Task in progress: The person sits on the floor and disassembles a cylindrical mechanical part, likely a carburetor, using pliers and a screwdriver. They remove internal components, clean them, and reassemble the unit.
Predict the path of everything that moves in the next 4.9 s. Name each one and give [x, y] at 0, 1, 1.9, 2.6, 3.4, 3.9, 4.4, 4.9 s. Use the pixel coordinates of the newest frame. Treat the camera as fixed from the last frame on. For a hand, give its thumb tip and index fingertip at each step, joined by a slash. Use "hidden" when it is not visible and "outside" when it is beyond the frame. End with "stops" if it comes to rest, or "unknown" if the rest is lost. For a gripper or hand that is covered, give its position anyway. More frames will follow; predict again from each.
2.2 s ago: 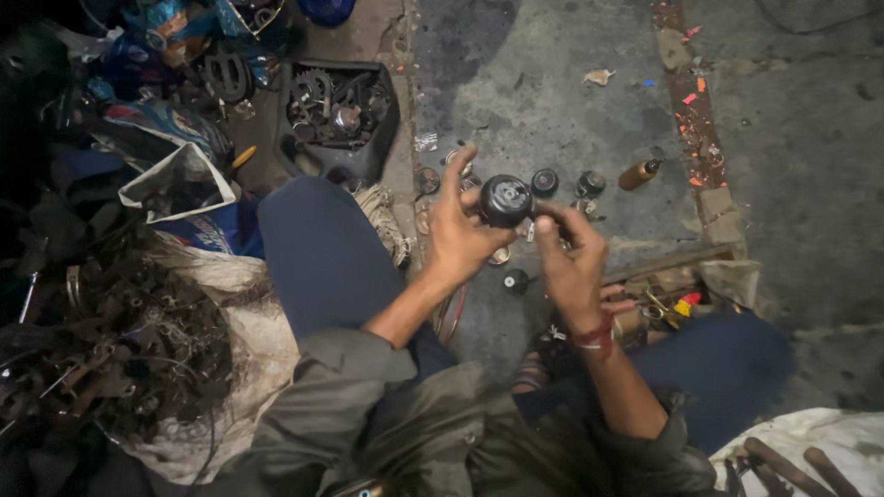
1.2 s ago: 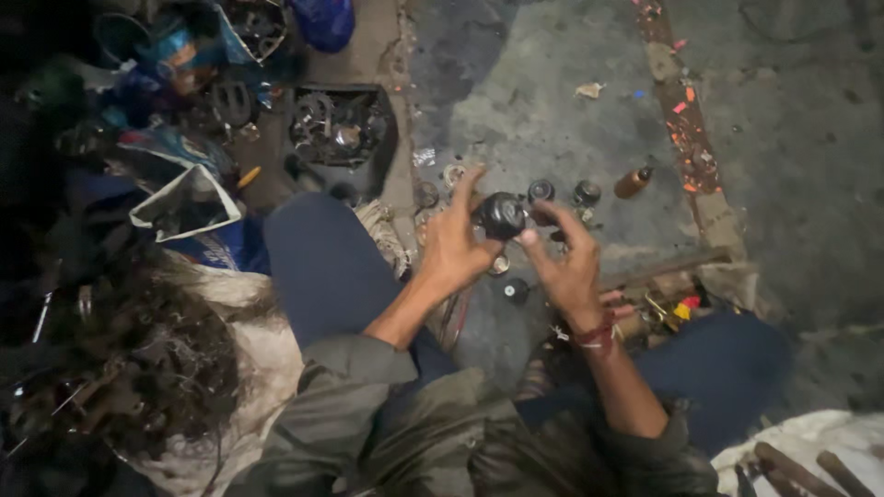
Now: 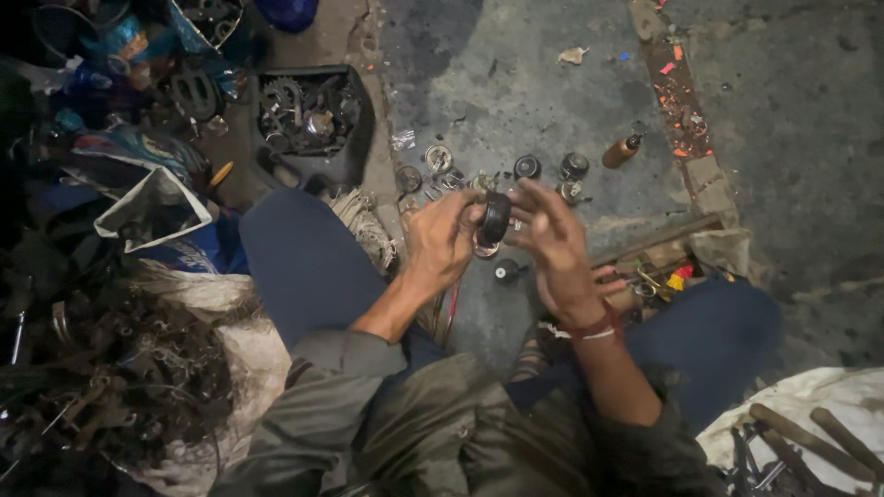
black domed bell cap: [496, 218] [501, 214] [504, 223] [521, 228] [488, 299] stops
round bell base with gears: [479, 218] [486, 212] [485, 218] [479, 214] [484, 198] [488, 209] [481, 233] [473, 197]
left hand: [480, 208]/[478, 197] [479, 206]/[479, 198] [479, 203]/[482, 212] [470, 192]/[484, 199] [470, 194]/[468, 184] [479, 204]/[482, 198] [478, 222]/[489, 231] [457, 198]/[478, 192]
right hand: [535, 220]/[523, 186] [510, 243]/[529, 172] [503, 250]/[502, 203] [513, 227]/[513, 193] [523, 199]/[516, 195] [504, 219]/[506, 201] [505, 231]/[494, 216] [514, 219]/[512, 203]

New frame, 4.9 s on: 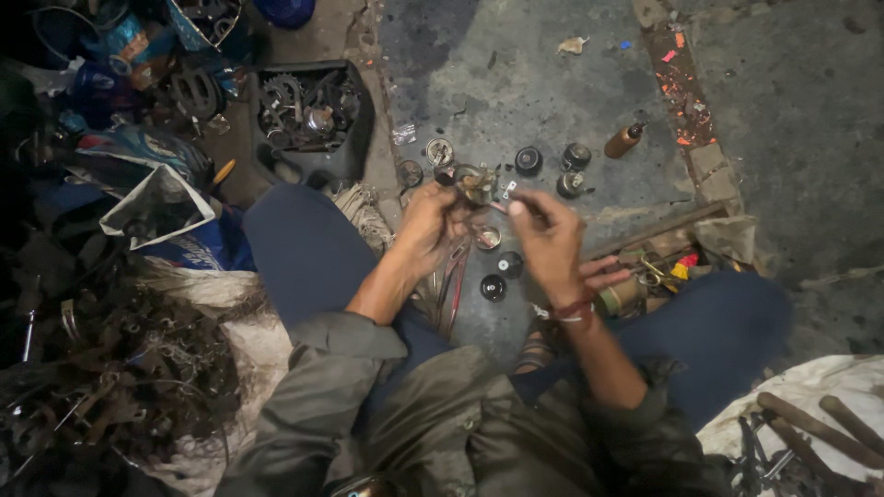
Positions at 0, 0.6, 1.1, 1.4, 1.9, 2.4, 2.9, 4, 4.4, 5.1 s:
round bell base with gears: [474, 185] [482, 191] [482, 193] [483, 194] [484, 196] [482, 197] [485, 200] [488, 201] [492, 204] [486, 209]
left hand: [458, 187]/[479, 179] [479, 210]/[467, 193] [482, 207]/[469, 198] [485, 210]/[471, 198] [486, 211]/[471, 201] [480, 209]/[470, 197] [485, 212]/[470, 201] [485, 219]/[476, 206] [488, 222]/[487, 199] [504, 232]/[482, 174]
right hand: [515, 206]/[514, 190] [491, 224]/[507, 188] [497, 219]/[540, 162] [491, 221]/[534, 160] [497, 221]/[538, 158] [498, 222]/[540, 159] [493, 228]/[539, 160] [493, 236]/[517, 174] [500, 229]/[528, 169] [511, 204]/[529, 175]

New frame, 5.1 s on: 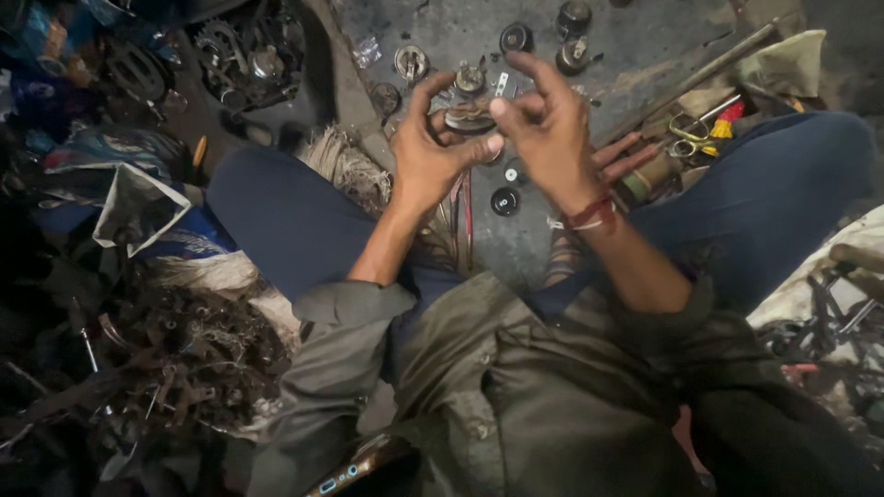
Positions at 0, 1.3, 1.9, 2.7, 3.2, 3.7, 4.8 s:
left hand: [496, 141]/[455, 73] [473, 133]/[443, 72] [479, 138]/[448, 66] [478, 141]/[446, 58] [488, 144]/[426, 44] [484, 149]/[437, 50] [478, 132]/[422, 50]
right hand: [497, 103]/[514, 57] [499, 102]/[512, 58] [505, 100]/[517, 60] [506, 108]/[516, 56] [485, 147]/[500, 69] [500, 124]/[517, 56] [479, 135]/[499, 74]

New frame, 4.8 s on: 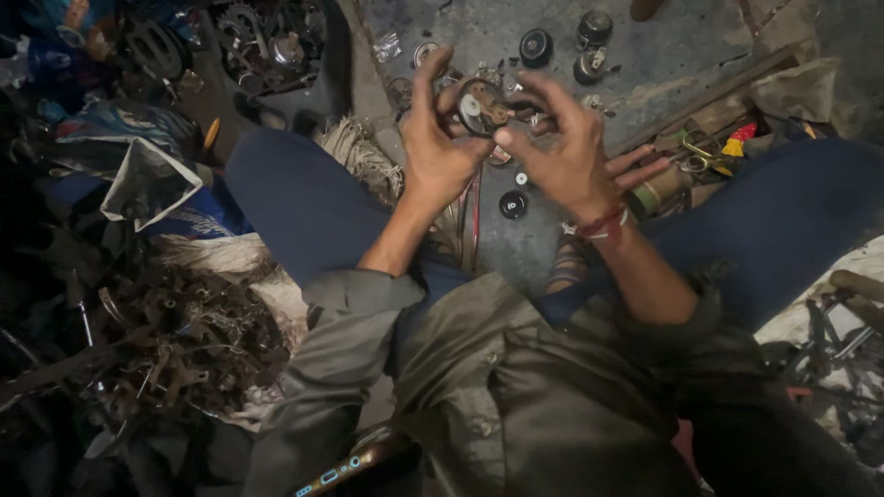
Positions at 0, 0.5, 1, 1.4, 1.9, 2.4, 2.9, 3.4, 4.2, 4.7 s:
left hand: [497, 131]/[448, 46] [507, 137]/[456, 51] [503, 157]/[465, 48] [498, 166]/[472, 50] [515, 154]/[468, 54] [480, 130]/[455, 52] [497, 133]/[443, 38] [492, 148]/[461, 41] [485, 154]/[461, 45] [489, 148]/[455, 41]
right hand: [499, 134]/[523, 74] [488, 145]/[523, 74] [507, 145]/[523, 65] [514, 141]/[537, 63] [489, 150]/[513, 78] [502, 143]/[515, 88] [508, 131]/[519, 80] [518, 135]/[540, 59] [520, 130]/[539, 58] [508, 144]/[528, 64]

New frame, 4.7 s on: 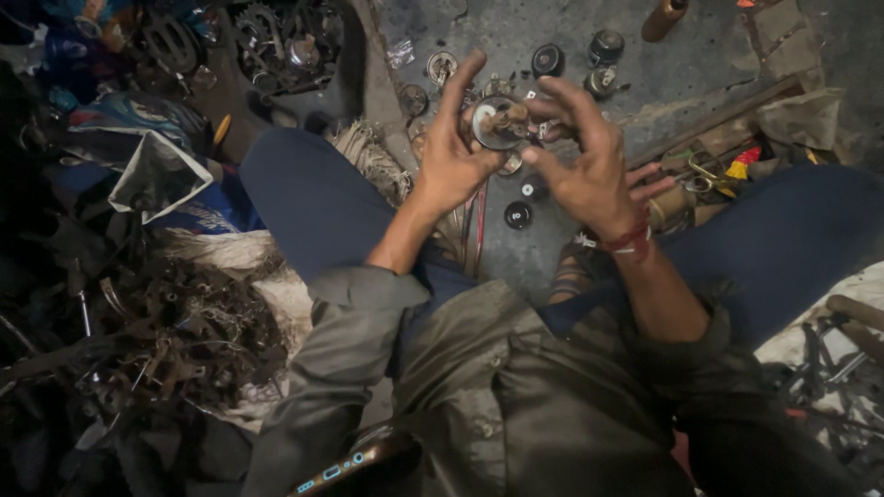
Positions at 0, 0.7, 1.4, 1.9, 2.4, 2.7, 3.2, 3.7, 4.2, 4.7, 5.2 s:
left hand: [502, 156]/[476, 51] [530, 164]/[486, 60] [531, 163]/[471, 51] [519, 158]/[477, 55] [523, 160]/[484, 55] [515, 150]/[467, 53] [518, 155]/[468, 54] [523, 158]/[469, 49] [521, 149]/[472, 47] [503, 145]/[479, 51] [515, 145]/[473, 56]
right hand: [522, 153]/[547, 77] [516, 161]/[541, 78] [515, 164]/[544, 77] [516, 157]/[544, 76] [520, 159]/[540, 81] [508, 173]/[534, 84] [514, 169]/[536, 87] [516, 161]/[541, 97] [514, 171]/[519, 137] [513, 158]/[522, 127] [500, 174]/[508, 140]

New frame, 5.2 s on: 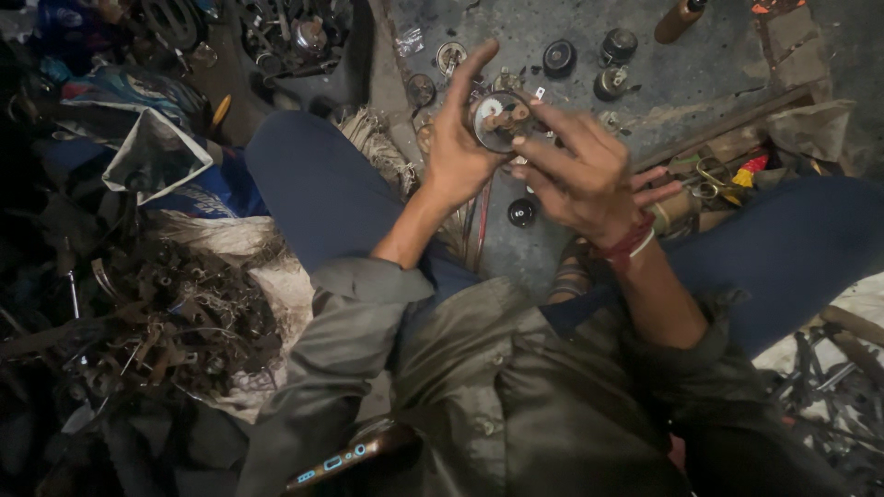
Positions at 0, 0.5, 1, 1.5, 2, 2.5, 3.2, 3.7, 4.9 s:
round bell base with gears: [501, 121] [501, 124] [503, 122] [503, 126] [506, 127] [503, 127] [517, 135] [519, 144] [520, 148]
left hand: [525, 143]/[489, 51] [532, 143]/[487, 45] [528, 137]/[487, 45] [535, 150]/[496, 43] [535, 158]/[494, 47] [535, 154]/[488, 45] [539, 146]/[515, 56] [522, 152]/[526, 65] [511, 160]/[522, 77]
right hand: [510, 171]/[520, 138] [508, 174]/[532, 131] [516, 172]/[527, 139] [533, 150]/[558, 94] [536, 154]/[573, 78] [535, 159]/[563, 76] [535, 142]/[539, 121] [538, 145]/[540, 131] [534, 144]/[540, 134]

